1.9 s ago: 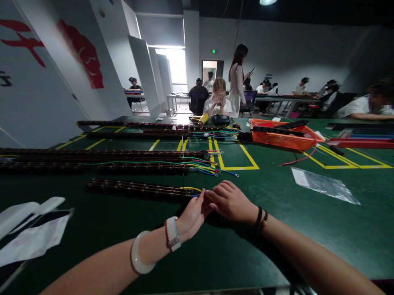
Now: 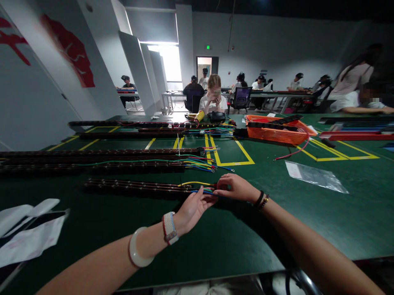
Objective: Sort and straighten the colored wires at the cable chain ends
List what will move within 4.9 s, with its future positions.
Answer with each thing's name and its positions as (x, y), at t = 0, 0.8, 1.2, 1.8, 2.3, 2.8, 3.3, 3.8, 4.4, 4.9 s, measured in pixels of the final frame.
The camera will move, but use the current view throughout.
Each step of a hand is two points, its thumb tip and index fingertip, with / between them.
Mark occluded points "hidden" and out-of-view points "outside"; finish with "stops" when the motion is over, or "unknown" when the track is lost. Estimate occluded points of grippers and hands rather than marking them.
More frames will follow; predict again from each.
left hand: (205, 187)/(213, 191) (205, 187)/(212, 192) (205, 187)/(210, 191) (204, 188)/(207, 190) (212, 192)/(217, 206) (216, 196)/(221, 210) (220, 199)/(222, 214) (220, 198)/(223, 214) (210, 191)/(217, 203) (205, 187)/(212, 188)
right hand: (215, 194)/(218, 192) (213, 184)/(213, 185) (213, 185)/(215, 185) (214, 199)/(212, 194) (215, 193)/(210, 192) (214, 196)/(207, 193) (213, 183)/(210, 181) (208, 192)/(208, 187) (207, 193)/(208, 191) (208, 192)/(203, 188)

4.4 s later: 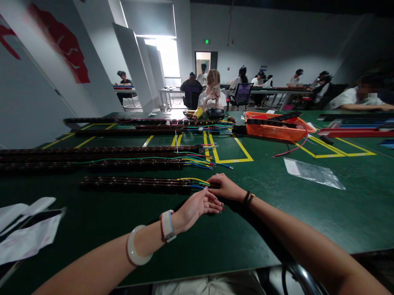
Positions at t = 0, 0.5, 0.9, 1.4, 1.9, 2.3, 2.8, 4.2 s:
left hand: (209, 188)/(216, 200) (204, 184)/(210, 185) (202, 184)/(211, 186) (202, 183)/(213, 188) (201, 182)/(212, 188) (202, 182)/(212, 188) (202, 183)/(213, 186) (204, 183)/(211, 188)
right hand: (206, 190)/(207, 188) (207, 189)/(202, 186) (208, 188)/(204, 185) (209, 182)/(210, 184) (208, 179)/(207, 180) (208, 176)/(206, 176) (207, 182)/(213, 185) (210, 183)/(210, 181)

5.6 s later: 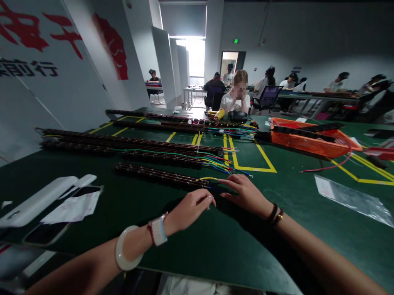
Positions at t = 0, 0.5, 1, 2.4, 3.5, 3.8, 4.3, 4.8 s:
short black cable chain with colored wires: (158, 176) (158, 177) (165, 169) (165, 162) (169, 154) stops
long black cable chain with short colored wire ends: (137, 143) (137, 143) (137, 143) (141, 138) (146, 124) (151, 126) (147, 134) (148, 137)
left hand: (212, 198)/(214, 204) (144, 176)/(129, 167) unknown
right hand: (222, 196)/(218, 182) (205, 191)/(203, 179) (212, 161)/(212, 154) (216, 139)/(219, 134) (214, 119)/(218, 111) (206, 125)/(213, 117) (199, 147)/(204, 137) (213, 152)/(220, 144)

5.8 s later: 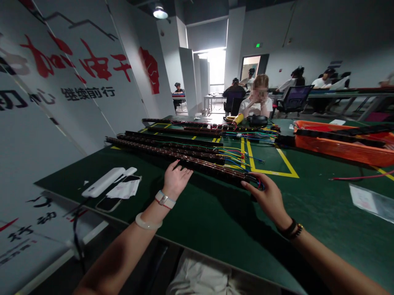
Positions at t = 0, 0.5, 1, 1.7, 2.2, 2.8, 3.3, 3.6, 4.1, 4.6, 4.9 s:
long black cable chain with short colored wire ends: (166, 155) (166, 156) (156, 161) (156, 158) (163, 159) stops
left hand: (178, 163)/(182, 162) (178, 165)/(182, 165) (168, 173)/(172, 171) (253, 207)/(265, 219) (254, 189)/(262, 197) (246, 188)/(254, 189) (246, 189)/(252, 190) (246, 187)/(254, 190) (244, 184)/(257, 193) (246, 186)/(255, 190) (247, 187)/(257, 190)
right hand: (243, 184)/(247, 176) (240, 189)/(243, 181) (228, 189)/(230, 181) (245, 190)/(243, 186) (245, 190)/(245, 188) (245, 192)/(246, 189) stops

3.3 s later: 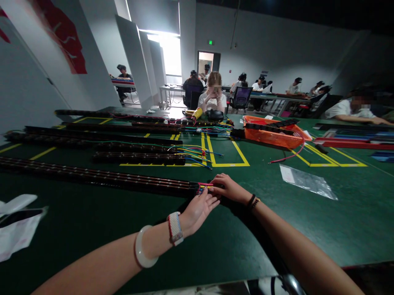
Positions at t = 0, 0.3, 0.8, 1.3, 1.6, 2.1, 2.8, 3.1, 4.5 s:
right hand: (210, 189)/(209, 187) (209, 190)/(211, 189) (209, 191)/(210, 192) (209, 189)/(210, 189) (210, 192)/(209, 190) (212, 190)/(211, 189) (214, 191)/(209, 190) (213, 194)/(209, 186) (219, 187)/(226, 194)

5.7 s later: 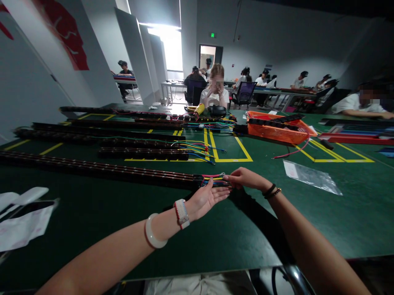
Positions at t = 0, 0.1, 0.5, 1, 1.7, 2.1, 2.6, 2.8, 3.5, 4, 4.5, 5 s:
left hand: (213, 178)/(227, 186) (213, 177)/(227, 186) (222, 185)/(231, 196) (224, 189)/(233, 198) (216, 182)/(226, 183) (214, 179)/(222, 181) (213, 181)/(218, 182) (212, 178)/(221, 181) stops
right hand: (224, 178)/(233, 188) (224, 182)/(232, 191) (220, 182)/(230, 188) (218, 180)/(220, 170) (214, 183)/(217, 181) (213, 182)/(218, 182) (216, 186)/(212, 183) (217, 187)/(213, 177) (219, 173)/(221, 177) (221, 172)/(222, 174) (220, 179)/(229, 183) (218, 171)/(222, 175)

